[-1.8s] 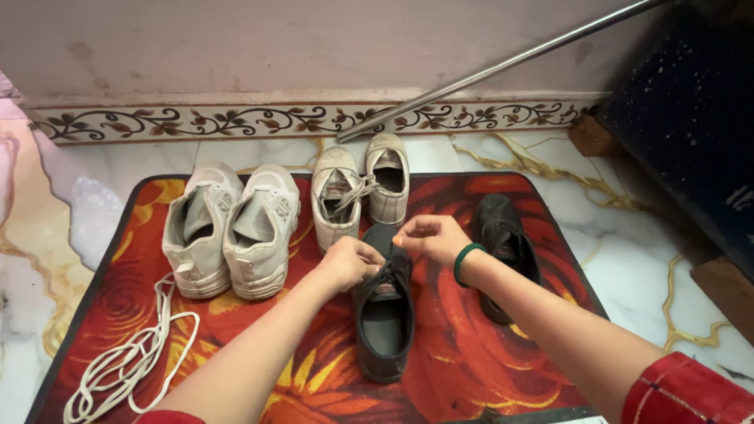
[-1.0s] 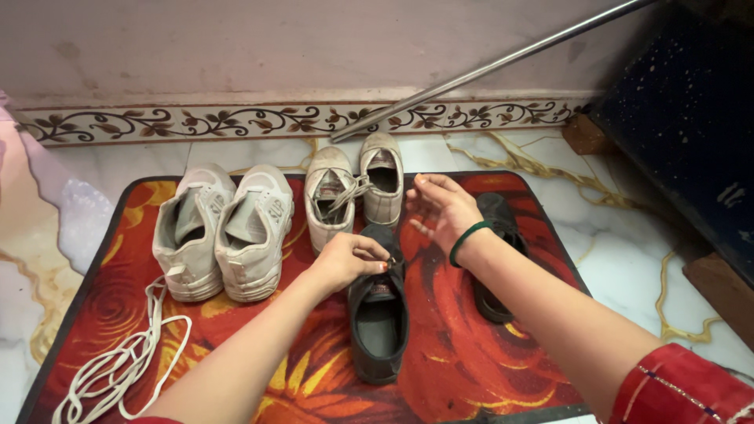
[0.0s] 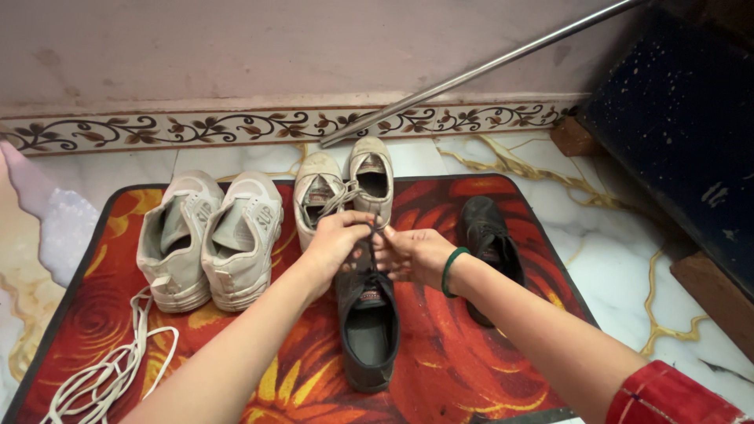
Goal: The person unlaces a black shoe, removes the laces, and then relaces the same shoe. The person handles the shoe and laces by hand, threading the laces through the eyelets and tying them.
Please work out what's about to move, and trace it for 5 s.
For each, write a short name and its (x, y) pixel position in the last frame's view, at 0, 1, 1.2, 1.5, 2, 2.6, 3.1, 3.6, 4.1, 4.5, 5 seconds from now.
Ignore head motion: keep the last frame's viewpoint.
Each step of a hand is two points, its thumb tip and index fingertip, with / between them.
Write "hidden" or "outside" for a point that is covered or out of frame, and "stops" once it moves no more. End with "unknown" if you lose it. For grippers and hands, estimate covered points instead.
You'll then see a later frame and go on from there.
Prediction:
black shoelace: (373, 247) (374, 260) (376, 255) (375, 251) (373, 253) (374, 254) (368, 256) (375, 267) (378, 254) (391, 249) (393, 255)
left hand: (370, 226)/(379, 220) (380, 235)/(378, 244) (384, 246)/(380, 249) (385, 274)/(381, 251) (380, 275)/(380, 253) (379, 273)/(378, 256) (370, 247)/(361, 223) (371, 241)/(342, 213) (381, 283)/(371, 270) (380, 240)/(370, 253) (374, 208)/(359, 236)
right hand: (388, 229)/(380, 247) (387, 247)/(380, 247) (391, 248)/(383, 244) (387, 246)/(381, 246) (386, 247)/(379, 246) (386, 248)/(379, 247) (383, 258)/(379, 249) (380, 272)/(376, 270) (382, 233)/(377, 239) (389, 230)/(386, 238) (396, 218)/(389, 257)

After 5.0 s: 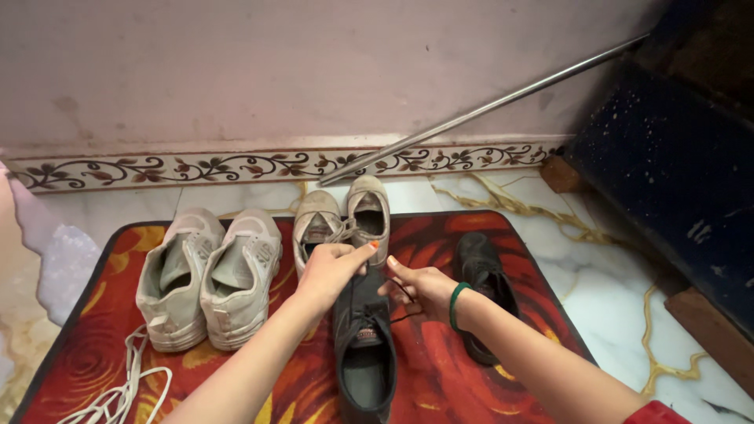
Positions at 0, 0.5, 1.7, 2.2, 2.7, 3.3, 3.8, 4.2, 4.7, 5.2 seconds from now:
black shoelace: (390, 294) (385, 293) (382, 291) (373, 292) (376, 308) (388, 300) (376, 317) stops
left hand: (370, 248)/(356, 276) (375, 253)/(368, 274) (379, 267)/(376, 287) (367, 254)/(362, 263) (364, 327)/(362, 296) (357, 326)/(356, 307) (366, 337)/(361, 319) (370, 334)/(367, 324) (375, 318)/(371, 317) (371, 314)/(365, 319)
right hand: (392, 257)/(386, 296) (390, 254)/(390, 291) (387, 258)/(384, 288) (383, 270)/(396, 285) (387, 303)/(388, 297) (414, 240)/(414, 223) (393, 331)/(401, 324) (382, 340)/(398, 332) stops

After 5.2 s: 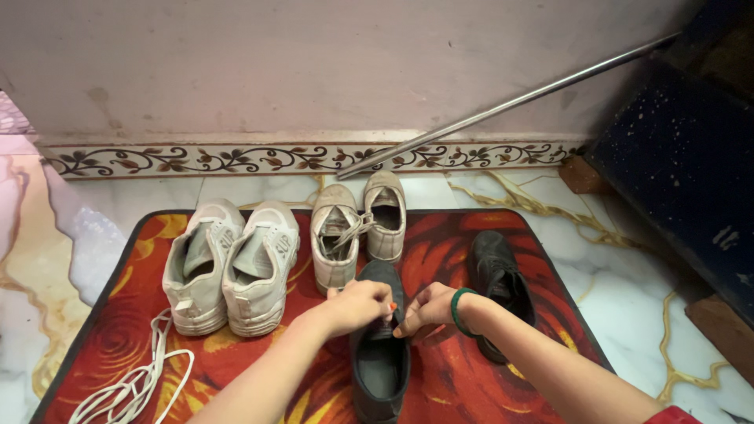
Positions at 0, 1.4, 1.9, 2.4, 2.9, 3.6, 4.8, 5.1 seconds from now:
black shoelace: (391, 313) (385, 307) (377, 306) (383, 310) (383, 310) (385, 315) (379, 317) (379, 311)
left hand: (386, 309)/(380, 315) (381, 328)/(371, 296) (373, 297)/(373, 291) (365, 324)/(375, 322) (374, 347)/(389, 348) (370, 335)/(334, 267) (366, 340)/(349, 325) (367, 340)/(351, 327)
right hand: (398, 334)/(408, 329) (399, 335)/(410, 329) (399, 335)/(411, 330) (399, 333)/(409, 327) (400, 335)/(404, 331) (388, 324)/(391, 308) (380, 330)/(380, 315) (381, 313)/(386, 306)

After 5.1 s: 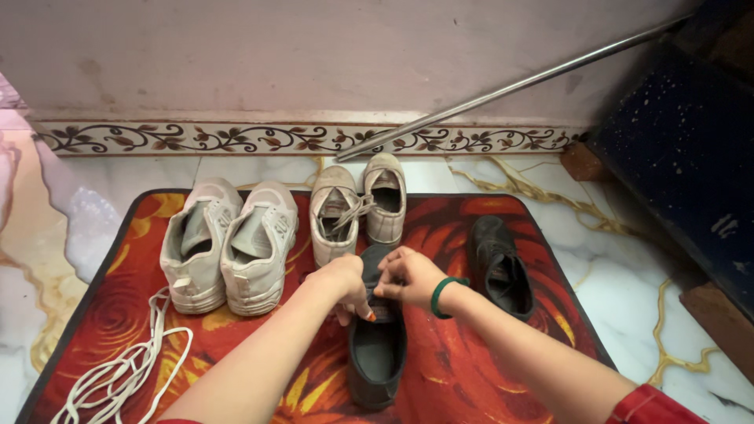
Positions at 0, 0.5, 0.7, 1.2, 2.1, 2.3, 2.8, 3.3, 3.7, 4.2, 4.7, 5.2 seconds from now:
black shoelace: (378, 293) (384, 288) (382, 291) (378, 294) (373, 295) (372, 297) (374, 297) (398, 280) (390, 284) (403, 282) (396, 287) (379, 298)
left hand: (366, 321)/(349, 308) (363, 320)/(351, 305) (363, 321)/(351, 307) (366, 321)/(351, 306) (364, 321)/(350, 304) (364, 322)/(350, 306) (367, 319)/(348, 311) (368, 320)/(348, 307) (367, 318)/(353, 297) (366, 317)/(351, 284) (366, 317)/(368, 273) (363, 322)/(374, 290)
right hand: (379, 295)/(385, 289) (395, 285)/(398, 280) (387, 295)/(388, 288) (384, 301)/(388, 292) (379, 302)/(385, 285) (378, 309)/(383, 293) (379, 314)/(381, 303) (411, 260)/(412, 270) (393, 263)/(390, 269) (400, 260)/(397, 265) (400, 267)/(397, 254) (389, 317)/(414, 289)

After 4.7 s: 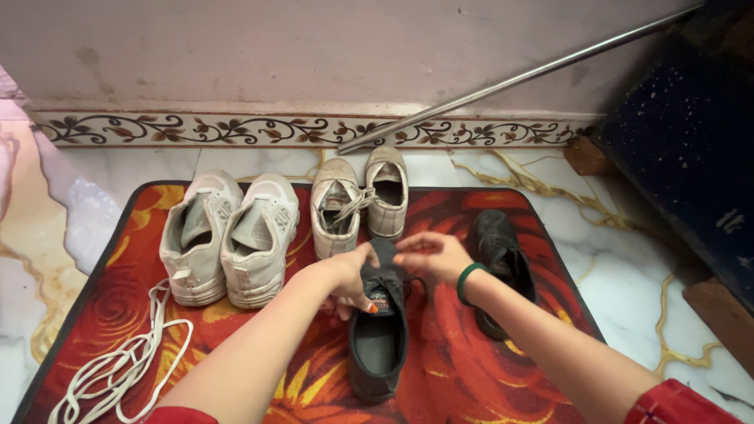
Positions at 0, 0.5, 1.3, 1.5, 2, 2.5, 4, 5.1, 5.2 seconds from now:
black shoelace: (398, 280) (381, 291) (376, 298) (381, 295) (393, 291) (393, 286) (383, 269) stops
left hand: (368, 310)/(371, 266) (365, 315)/(376, 283) (350, 312)/(370, 301) (351, 307)/(367, 308) (359, 310)/(372, 318) (389, 309)/(376, 291) (383, 256)/(382, 260) (387, 268)/(385, 273) (386, 266)/(387, 268)
right hand: (402, 261)/(400, 248) (391, 310)/(417, 282) (389, 311)/(410, 295) (391, 309)/(408, 289) (396, 310)/(408, 287) (398, 311)/(407, 286) (388, 282)/(396, 272) (395, 259)/(395, 272) (397, 269)/(392, 272)

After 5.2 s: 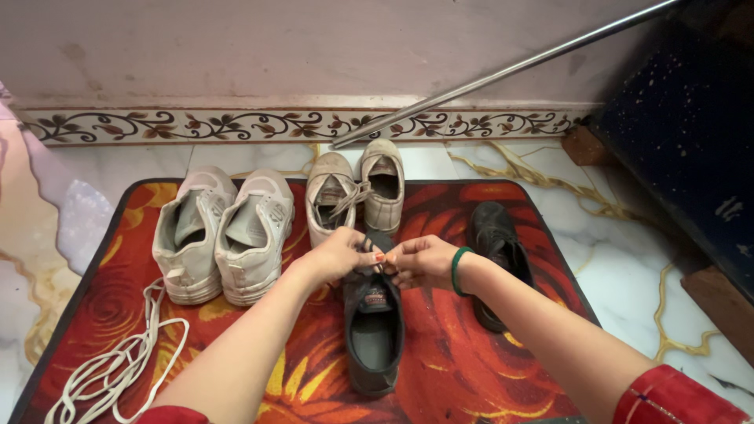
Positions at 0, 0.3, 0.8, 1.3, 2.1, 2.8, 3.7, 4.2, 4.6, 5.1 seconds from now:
black shoelace: (378, 264) (377, 260) (359, 245) (371, 269) (371, 275) (371, 276) (374, 283) (378, 281) (381, 282) (384, 288)
left hand: (382, 259)/(383, 261) (382, 245)/(381, 249) (357, 210)/(362, 214) (371, 296)/(385, 265) (382, 307)/(385, 276) (382, 309)/(382, 277) (390, 308)/(383, 282) (386, 294)/(389, 283) (388, 295)/(389, 283) (383, 301)/(388, 295)
right hand: (393, 262)/(387, 265) (385, 287)/(389, 279) (386, 282)/(394, 273) (384, 285)/(393, 276) (381, 286)/(383, 274) (385, 293)/(382, 283) (388, 294)/(388, 284) (395, 297)/(401, 279) (398, 296)/(411, 271) (404, 294)/(415, 284)

